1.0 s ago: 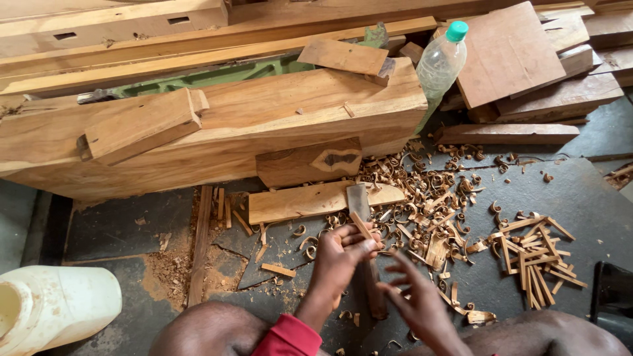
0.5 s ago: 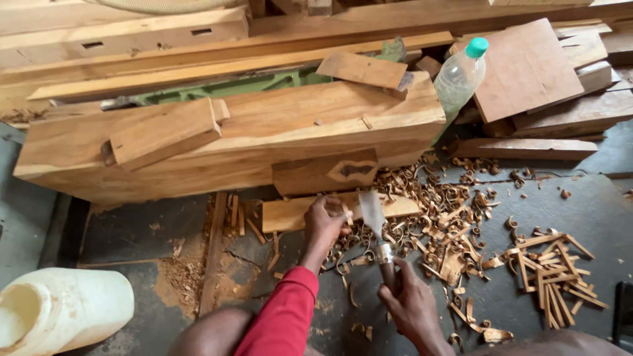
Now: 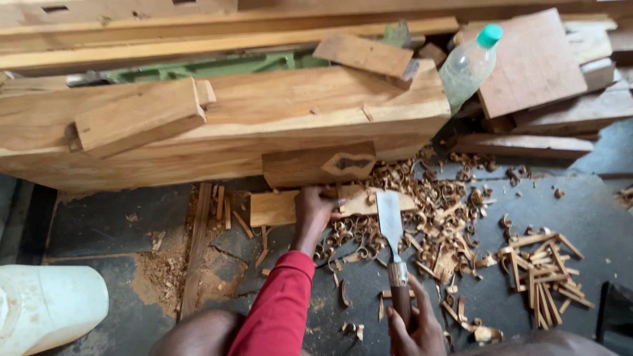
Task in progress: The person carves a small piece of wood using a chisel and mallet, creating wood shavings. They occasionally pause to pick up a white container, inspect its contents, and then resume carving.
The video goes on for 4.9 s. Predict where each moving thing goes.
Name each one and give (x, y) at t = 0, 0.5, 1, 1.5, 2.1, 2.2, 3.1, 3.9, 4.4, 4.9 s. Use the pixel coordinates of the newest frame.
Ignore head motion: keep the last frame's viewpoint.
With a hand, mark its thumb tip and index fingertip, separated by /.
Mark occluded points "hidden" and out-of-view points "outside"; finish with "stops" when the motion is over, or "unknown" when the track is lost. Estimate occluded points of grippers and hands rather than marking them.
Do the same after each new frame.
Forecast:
wide wood chisel with dark handle: (397, 263) (385, 265) (363, 269) (364, 269) (364, 274) (362, 271) (359, 264) (348, 251) (350, 259) (377, 244)
left hand: (343, 199)/(336, 191) (343, 201)/(330, 204) (340, 199)/(329, 203) (341, 201)/(332, 204) (357, 234)/(305, 188) (356, 234)/(306, 189) (352, 207)/(298, 182) (349, 220)/(298, 191) (292, 191)/(258, 171) (306, 183)/(295, 176)
right hand: (390, 306)/(410, 270) (383, 307)/(397, 272) (367, 298)/(378, 267) (366, 300)/(379, 268) (367, 302)/(379, 267) (366, 301)/(379, 268) (357, 274)/(371, 241) (350, 273)/(367, 242) (352, 271)/(370, 240) (374, 262)/(382, 241)

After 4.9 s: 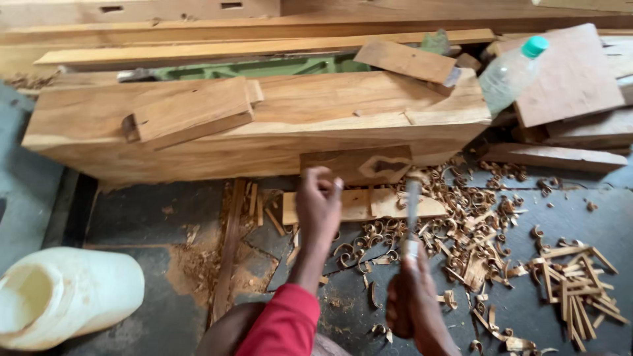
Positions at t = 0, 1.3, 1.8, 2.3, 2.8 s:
wide wood chisel with dark handle: (411, 242) (379, 251) (389, 239) (424, 266) (399, 268)
left hand: (339, 182)/(327, 175) (374, 218)/(321, 186) (365, 203)/(326, 186) (380, 201)/(367, 195) (368, 203)/(360, 200)
right hand: (403, 261)/(409, 242) (375, 271)/(386, 244) (392, 257)/(401, 228) (413, 298)/(435, 265) (398, 298)/(407, 263)

